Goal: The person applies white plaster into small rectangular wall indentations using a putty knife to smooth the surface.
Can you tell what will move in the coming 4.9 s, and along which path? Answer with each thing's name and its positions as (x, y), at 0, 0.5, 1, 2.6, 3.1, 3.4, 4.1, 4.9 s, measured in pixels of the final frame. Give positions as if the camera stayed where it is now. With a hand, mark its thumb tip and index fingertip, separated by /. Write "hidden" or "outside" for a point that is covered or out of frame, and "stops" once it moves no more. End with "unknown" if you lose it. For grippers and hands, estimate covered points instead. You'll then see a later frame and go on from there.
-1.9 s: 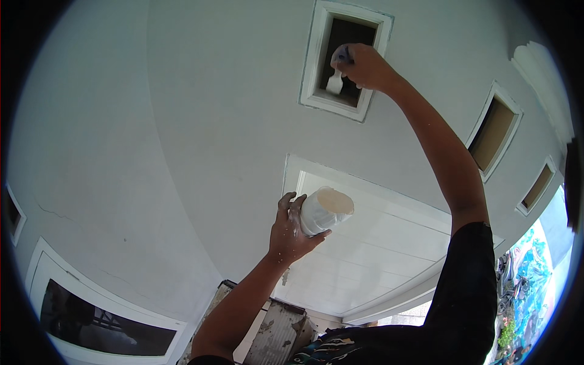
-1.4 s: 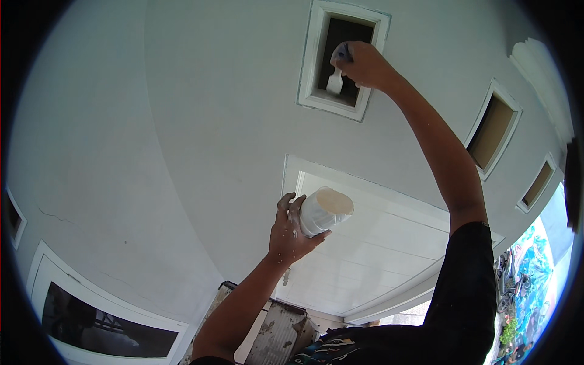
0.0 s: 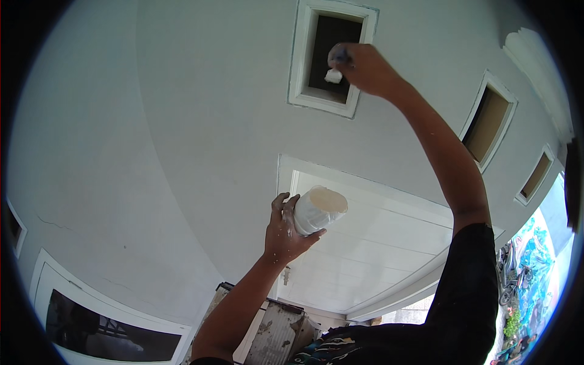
paint-covered brush with purple handle: (336, 69) (326, 80) (324, 82) (342, 201) (344, 192) (348, 192) (353, 198) (355, 181)
right hand: (334, 62)/(336, 64) (322, 68)/(324, 68) (317, 72)/(322, 71) (347, 206)/(343, 195) (347, 196)/(344, 186) (367, 180)/(360, 179) (374, 184)/(366, 185) (383, 173)/(375, 173)

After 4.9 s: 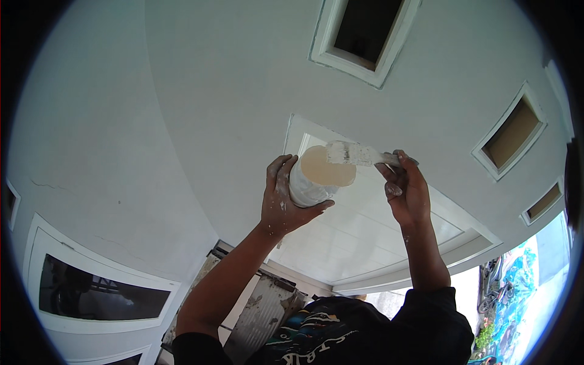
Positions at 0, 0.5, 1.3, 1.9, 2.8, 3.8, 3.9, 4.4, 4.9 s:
paint-covered brush with purple handle: (370, 157) (389, 119) (372, 33) (364, 48) (364, 35) (350, 42) (357, 42) (379, 46) (370, 47)
right hand: (403, 154)/(393, 152) (425, 123)/(415, 118) (364, 26)/(370, 26) (356, 37)/(363, 37) (359, 23)/(365, 25) (343, 34)/(349, 31) (352, 32)/(357, 33) (377, 33)/(380, 35) (367, 35)/(370, 39)

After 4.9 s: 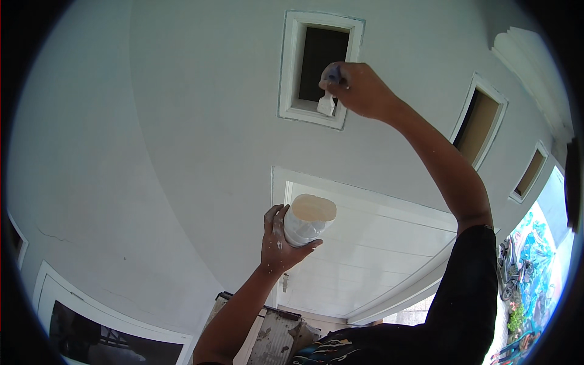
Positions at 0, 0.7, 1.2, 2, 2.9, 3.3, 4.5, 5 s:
paint-covered brush with purple handle: (328, 96) (330, 103) (328, 103) (337, 95) (331, 83) (317, 86) (317, 83) (311, 97)
right hand: (324, 85)/(328, 87) (326, 103)/(329, 99) (325, 97)/(328, 92) (337, 86)/(339, 85) (328, 73)/(333, 74) (311, 76)/(314, 75) (315, 74)/(316, 74) (308, 94)/(309, 91)

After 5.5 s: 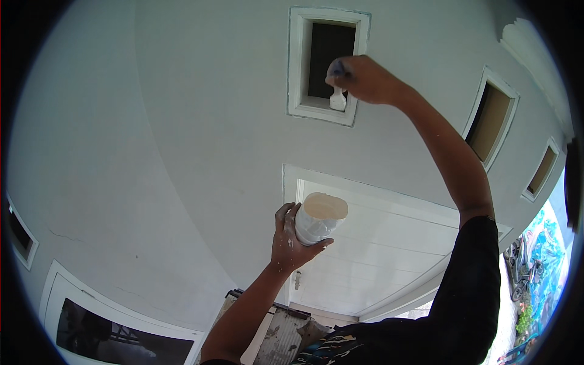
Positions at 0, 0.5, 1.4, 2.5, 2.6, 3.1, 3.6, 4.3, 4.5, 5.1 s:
white plastic paint cup: (320, 218) (323, 219) (331, 220) (322, 217) (322, 217) (322, 217) (326, 225) (311, 227) stops
paint-covered brush with purple handle: (339, 91) (337, 82) (335, 85) (420, 227) (422, 238) (408, 244) (410, 221) (343, 197) (331, 200) (320, 201)
left hand: (331, 242)/(298, 203) (333, 242)/(298, 205) (339, 246)/(306, 208) (333, 241)/(301, 204) (333, 241)/(301, 204) (331, 240)/(301, 202) (331, 247)/(308, 205) (317, 240)/(286, 208) (319, 241)/(287, 209) (323, 240)/(289, 208)
right hand: (328, 78)/(338, 79) (325, 69)/(336, 72) (322, 73)/(335, 72) (450, 238)/(447, 227) (447, 252)/(443, 239) (422, 271)/(415, 261) (436, 233)/(440, 221) (360, 204)/(357, 189) (344, 209)/(338, 191) (329, 210)/(321, 189)

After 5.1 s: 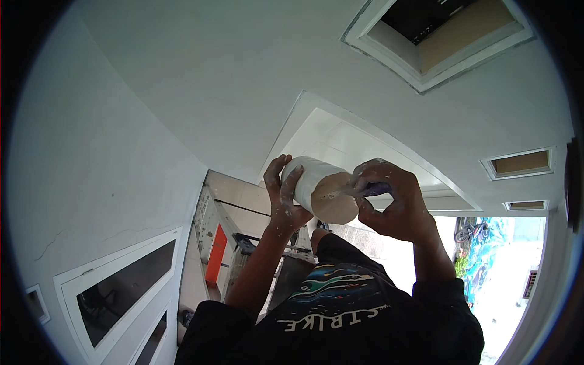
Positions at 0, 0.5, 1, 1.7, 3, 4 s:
white plastic paint cup: (322, 189) (324, 188) (325, 190) (326, 191) (323, 179) (320, 173)
paint-covered brush with purple handle: (349, 191) (365, 182) (349, 187) (355, 183) (362, 184) (372, 181)
left hand: (328, 193)/(299, 165) (330, 196)/(295, 160) (334, 199)/(301, 161) (335, 200)/(298, 158) (324, 189)/(294, 157) (328, 191)/(294, 152)
right hand: (358, 201)/(356, 179) (386, 182)/(393, 163) (354, 200)/(357, 177) (364, 190)/(370, 171) (394, 189)/(396, 184) (403, 185)/(402, 178)

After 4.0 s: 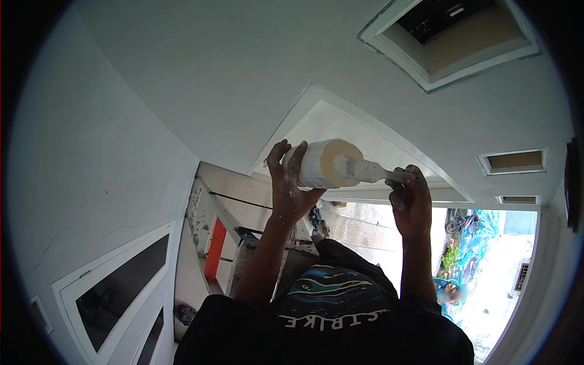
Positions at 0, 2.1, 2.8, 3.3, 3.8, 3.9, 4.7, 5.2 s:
paint-covered brush with purple handle: (378, 172) (430, 51) (420, 38) (430, 54) (424, 61) (417, 54) (427, 75) (432, 38)
right hand: (407, 177)/(406, 170) (437, 50)/(433, 42) (422, 38)/(422, 32) (433, 54)/(431, 45) (428, 61)/(423, 51) (422, 63)/(418, 53) (432, 80)/(427, 67) (438, 51)/(433, 41)

